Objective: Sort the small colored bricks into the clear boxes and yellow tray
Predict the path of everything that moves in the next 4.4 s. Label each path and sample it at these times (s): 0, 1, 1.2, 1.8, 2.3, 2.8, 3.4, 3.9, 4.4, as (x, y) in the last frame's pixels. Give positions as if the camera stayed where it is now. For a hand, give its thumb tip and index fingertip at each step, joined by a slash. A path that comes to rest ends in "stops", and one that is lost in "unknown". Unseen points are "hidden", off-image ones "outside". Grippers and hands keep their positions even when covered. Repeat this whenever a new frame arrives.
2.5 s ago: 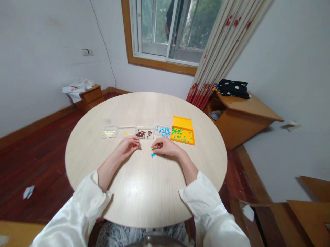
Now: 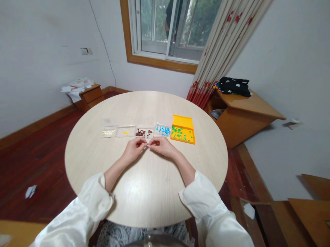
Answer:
small blue brick: (164, 155) (164, 155) (164, 155) (164, 155) (160, 145) (169, 129) hidden hidden hidden
bunch of small blue bricks: (148, 145) (168, 128) hidden hidden hidden hidden hidden hidden hidden
right hand: (148, 147)/(148, 147) (168, 128)/(166, 127) (162, 140)/(161, 140) (165, 159)/(163, 157) (159, 145)/(161, 145) (169, 130)/(168, 129) (188, 127)/(188, 122) (192, 129)/(196, 125) unknown

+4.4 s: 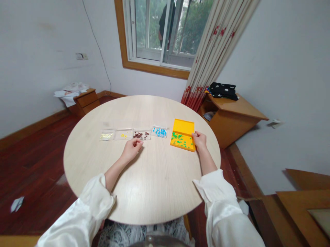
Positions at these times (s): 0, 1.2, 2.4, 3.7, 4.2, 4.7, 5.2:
clear box of blue bricks: (159, 132) (159, 132) (159, 130) (170, 128) (192, 134) stops
left hand: (144, 143)/(141, 146) (144, 143)/(142, 146) (140, 139)/(138, 143) (137, 137)/(136, 141) (133, 135)/(133, 140) (127, 133)/(127, 138) (128, 133)/(127, 138)

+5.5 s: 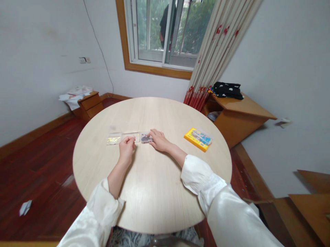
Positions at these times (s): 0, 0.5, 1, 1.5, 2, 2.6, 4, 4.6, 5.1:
clear box of brown bricks: (147, 138) (200, 127) (205, 133) (203, 136) stops
clear box for bright yellow bricks: (131, 137) (131, 137) (131, 137) (131, 137) (131, 137) (128, 137) (138, 138) (140, 138) (197, 122)
clear box for pale yellow bricks: (113, 139) (113, 139) (113, 139) (113, 139) (113, 139) (113, 139) (114, 150) stops
left hand: (135, 137)/(134, 142) (136, 138)/(133, 143) (135, 138)/(130, 143) (135, 139)/(130, 143) (139, 140)/(134, 144) (109, 139)/(107, 145) (116, 145)/(116, 142) (115, 156)/(117, 147) (116, 156)/(117, 147)
right hand: (150, 143)/(147, 136) (196, 133)/(199, 124) (202, 136)/(205, 129) (201, 140)/(204, 130) (189, 134)/(196, 118) (132, 142)/(123, 124) (142, 144)/(137, 136) (141, 143)/(140, 136) (187, 128)/(190, 118)

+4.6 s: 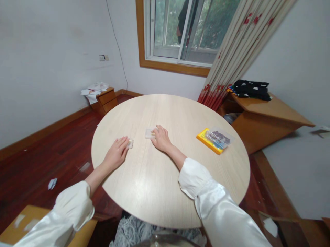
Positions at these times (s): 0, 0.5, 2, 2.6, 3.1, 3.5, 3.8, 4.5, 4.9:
clear box for bright yellow bricks: (152, 134) (212, 122) (221, 133) stops
clear box for pale yellow bricks: (127, 143) (127, 144) (150, 150) (214, 129) (224, 129) stops
left hand: (127, 148)/(129, 141) (128, 148)/(129, 140) (147, 154)/(146, 143) (157, 152)/(156, 147) (157, 151)/(155, 147) (157, 151)/(155, 147) (156, 150)/(154, 138) (158, 157)/(156, 143) (153, 145)/(153, 141)
right hand: (152, 138)/(151, 132) (201, 128)/(205, 117) (195, 149)/(193, 136) (213, 137)/(210, 126) (225, 131)/(223, 125) (226, 132)/(223, 126) (206, 135)/(206, 121) (169, 156)/(169, 143) (175, 149)/(173, 141)

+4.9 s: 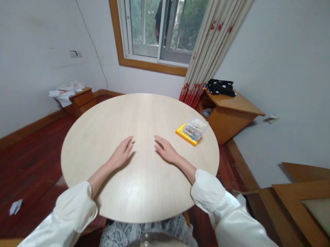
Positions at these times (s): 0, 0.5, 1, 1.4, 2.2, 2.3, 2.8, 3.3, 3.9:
clear box for pale yellow bricks: (197, 124) (197, 124) (154, 132) (139, 135) (143, 133) (143, 133) (143, 133) (125, 130) (123, 130)
left hand: (132, 145)/(133, 141) (123, 130)/(115, 136) (140, 134)/(141, 134) (142, 135)/(142, 136) (141, 139)/(140, 127) (141, 139)/(141, 127) (139, 138)/(138, 128) (126, 134)/(118, 130) (122, 136)/(117, 130)
right hand: (155, 146)/(153, 139) (194, 125)/(197, 116) (152, 134)/(152, 125) (141, 138)/(139, 134) (150, 135)/(147, 133) (151, 134)/(147, 132) (151, 131)/(149, 127) (151, 135)/(150, 129) (180, 121)/(184, 113)

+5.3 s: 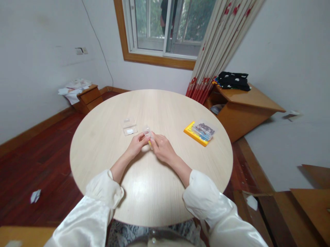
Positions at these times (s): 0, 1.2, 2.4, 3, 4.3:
clear box of brown bricks: (205, 129) (205, 129) (205, 129) (205, 129) (156, 134)
clear box for bright yellow bricks: (148, 136) (153, 135) (153, 128) (142, 125) (135, 123)
clear box for pale yellow bricks: (130, 129) (130, 129) (130, 128) (126, 126) (119, 129)
left hand: (151, 137)/(153, 134) (152, 143)/(151, 126) (132, 133)/(133, 124) (136, 132)/(137, 131) (154, 132)/(156, 132)
right hand: (151, 139)/(147, 133) (162, 131)/(159, 131) (159, 129)/(155, 129) (150, 131)/(146, 128) (156, 136)/(155, 126)

